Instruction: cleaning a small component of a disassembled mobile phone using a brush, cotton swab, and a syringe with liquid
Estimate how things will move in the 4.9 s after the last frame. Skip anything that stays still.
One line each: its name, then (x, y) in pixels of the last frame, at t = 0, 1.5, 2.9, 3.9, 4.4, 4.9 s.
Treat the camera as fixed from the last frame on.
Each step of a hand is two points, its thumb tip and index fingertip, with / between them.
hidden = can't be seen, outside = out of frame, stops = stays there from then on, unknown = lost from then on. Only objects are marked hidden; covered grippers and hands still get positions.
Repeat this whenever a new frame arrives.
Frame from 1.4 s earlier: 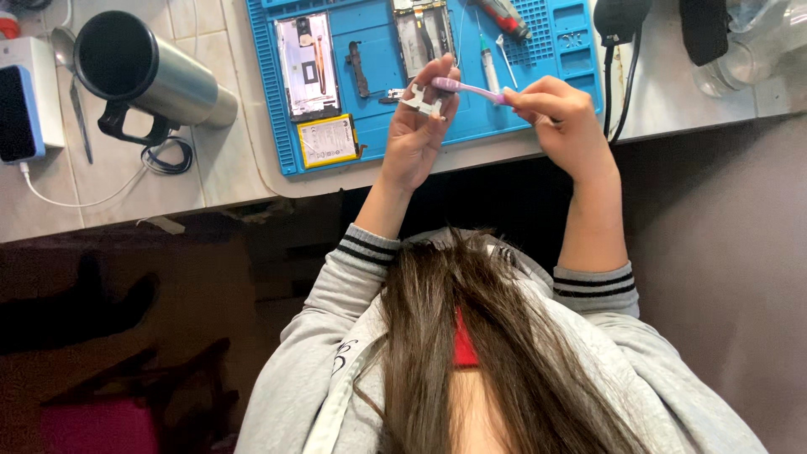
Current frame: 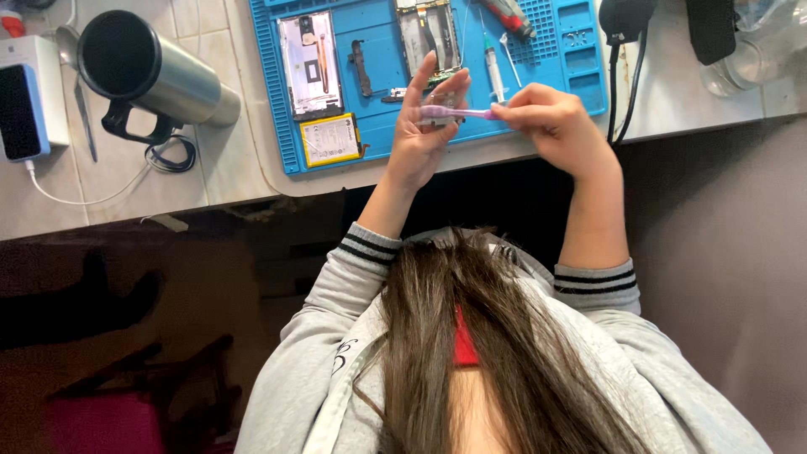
pink and white toothbrush: (488, 115) (500, 101) (503, 112) (505, 117) (522, 117) (515, 102)
left hand: (460, 131)/(434, 60) (455, 119)/(440, 71) (457, 120)/(440, 69) (463, 128)/(455, 73) (448, 118)/(435, 67) (459, 126)/(451, 77)
right hand: (515, 117)/(493, 112) (534, 112)/(498, 102) (532, 116)/(503, 113) (552, 121)/(516, 113) (566, 122)/(531, 116) (561, 108)/(521, 103)

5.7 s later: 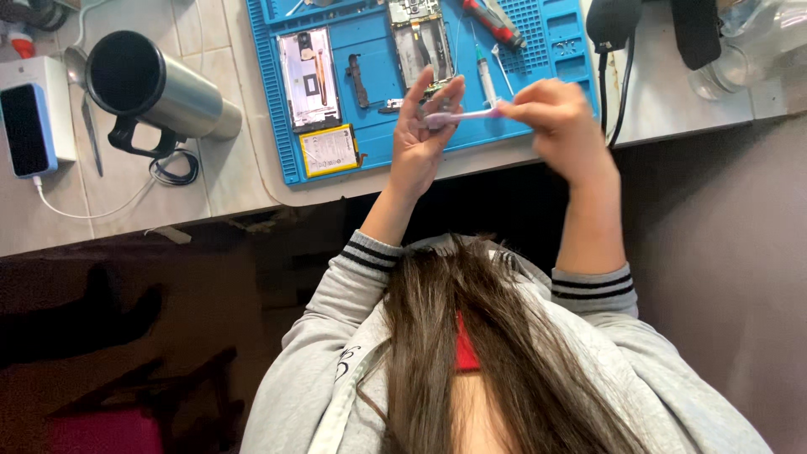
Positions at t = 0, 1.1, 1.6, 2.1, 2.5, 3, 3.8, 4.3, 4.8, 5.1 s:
pink and white toothbrush: (492, 112) (499, 99) (491, 101) (510, 101) (489, 115) (504, 111) (489, 105) (469, 127) (473, 122) (475, 110)
left hand: (453, 124)/(428, 73) (458, 122)/(448, 79) (453, 121)/(441, 77) (449, 128)/(436, 79) (453, 126)/(441, 89) (447, 149)/(433, 94) (448, 149)/(433, 99) (447, 145)/(426, 99) (449, 139)/(428, 98) (451, 137)/(432, 99)
right hand: (540, 107)/(502, 105) (512, 100)/(501, 101) (518, 99)/(505, 100) (542, 106)/(509, 98) (522, 111)/(499, 111) (532, 108)/(503, 107) (517, 101)/(490, 103) (502, 127)/(469, 129) (503, 119)/(474, 122) (506, 103)/(482, 107)

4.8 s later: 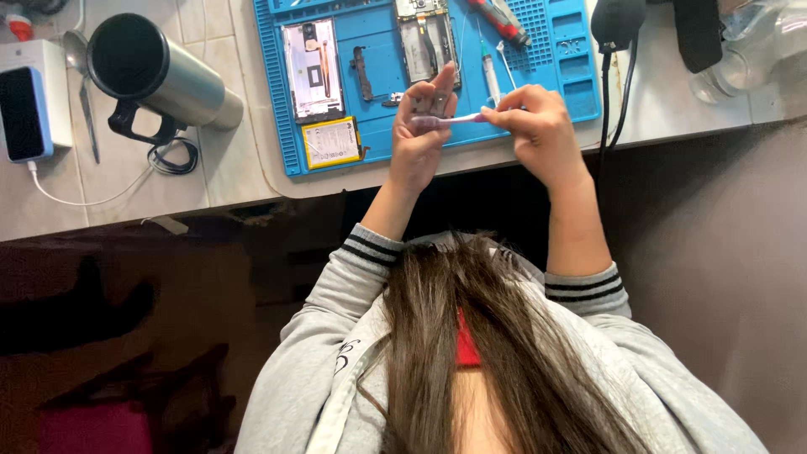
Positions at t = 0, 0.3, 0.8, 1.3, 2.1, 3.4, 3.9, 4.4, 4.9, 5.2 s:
pink and white toothbrush: (477, 117) (479, 105) (486, 91) (498, 94) (570, 53) (549, 65) stops
cotton swab: (507, 67) (507, 67) (507, 67) (507, 67) (507, 67) (506, 65) (507, 63) (463, 106) stops
left hand: (452, 134)/(433, 92) (455, 131)/(438, 92) (452, 120)/(436, 81) (446, 120)/(428, 83) (446, 112)/(434, 78) (367, 102)/(424, 61) (367, 103)/(425, 62) (439, 106)/(424, 76) (439, 104)/(428, 83) (438, 103)/(424, 86)
right hand: (507, 115)/(478, 117) (511, 99)/(486, 102) (509, 94)/(486, 93) (519, 96)/(504, 93) (563, 74)/(571, 52) (513, 85)/(521, 77) (528, 79)/(528, 77) (486, 109)/(501, 102) (474, 120)/(488, 113) (475, 117)/(487, 102)

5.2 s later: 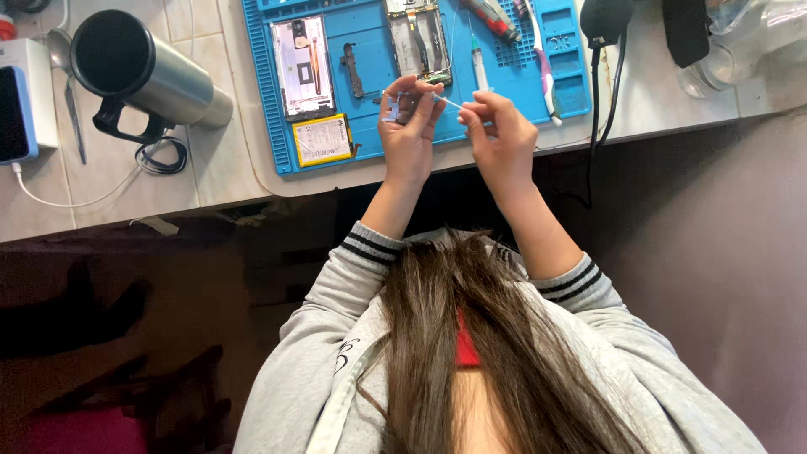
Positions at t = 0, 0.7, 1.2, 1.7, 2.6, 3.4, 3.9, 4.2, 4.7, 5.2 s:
left hand: (428, 97)/(414, 81) (433, 96)/(421, 81) (436, 96)/(424, 89) (436, 95)/(429, 86) (436, 100)/(428, 89) (436, 102)/(425, 98) (434, 100)/(414, 79) (430, 96)/(422, 71) (434, 99)/(414, 76) (374, 84)/(420, 64)
right hand: (465, 112)/(478, 96) (464, 110)/(472, 121) (464, 110)/(470, 118) (465, 111)/(466, 127) (460, 111)/(452, 105) (456, 115)/(445, 114) (451, 115)/(447, 108) (450, 116)/(446, 113) (455, 115)/(445, 109) (447, 114)/(439, 111)

